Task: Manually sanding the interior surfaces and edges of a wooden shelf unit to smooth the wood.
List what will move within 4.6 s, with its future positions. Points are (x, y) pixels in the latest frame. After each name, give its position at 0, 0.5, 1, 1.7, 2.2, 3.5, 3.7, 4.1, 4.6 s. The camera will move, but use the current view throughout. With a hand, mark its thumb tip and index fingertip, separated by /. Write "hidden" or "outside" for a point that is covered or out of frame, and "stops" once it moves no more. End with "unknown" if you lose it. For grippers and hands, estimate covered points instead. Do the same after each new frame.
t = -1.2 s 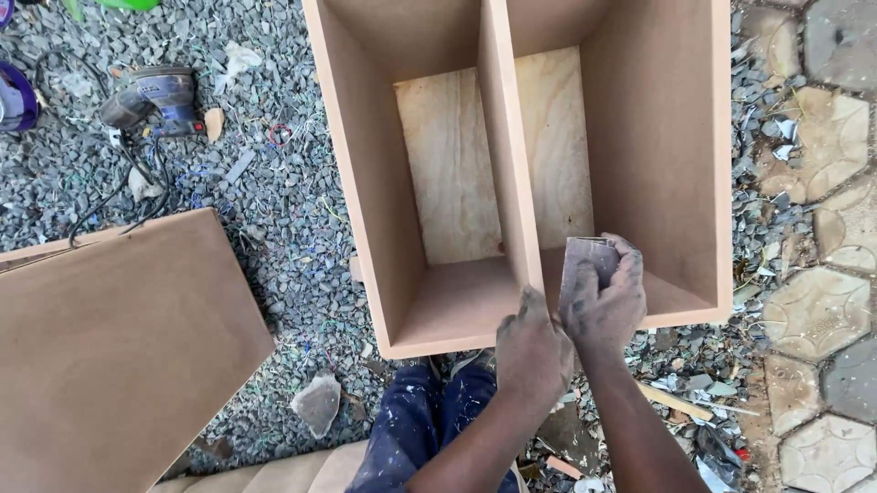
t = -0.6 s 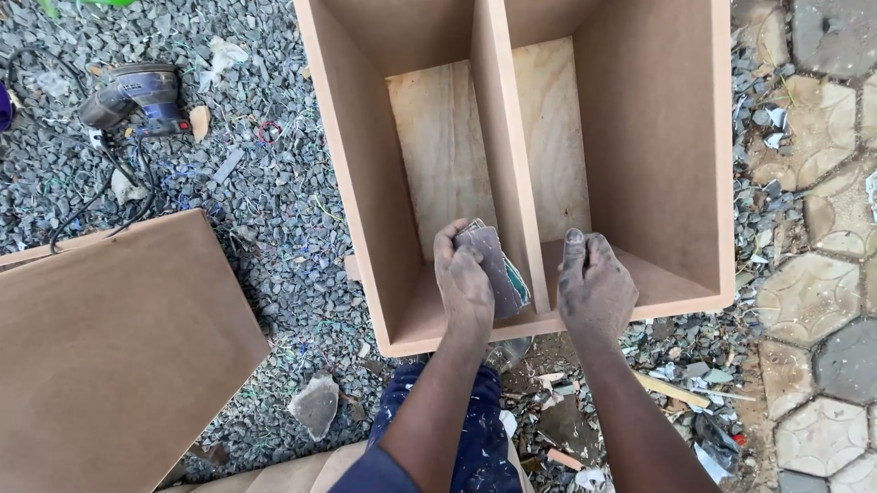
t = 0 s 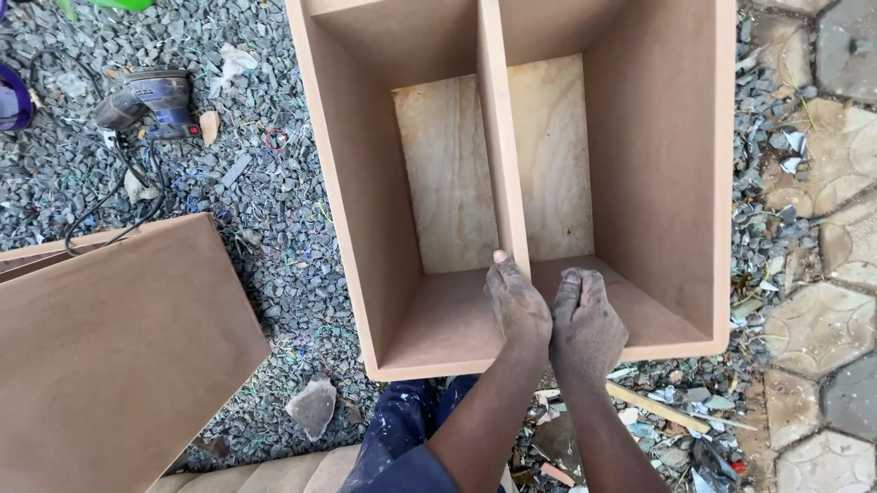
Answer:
folded piece of sandpaper: hidden hidden hidden (499, 168) (504, 240) outside (508, 51) (506, 84) (495, 121)
left hand: (497, 244)/(498, 260) (490, 243)/(503, 250) (493, 191)/(486, 193) (503, 136)/(464, 144) (491, 224)/(493, 214) outside outside outside (360, 54)/outside
right hand: (571, 275)/(566, 280) (569, 285)/(560, 274) (557, 279)/(548, 301) (559, 273)/(548, 268) (488, 265)/(525, 218) (443, 2)/outside (482, 41)/(519, 47) (482, 64)/(523, 73) (473, 126)/(521, 102)

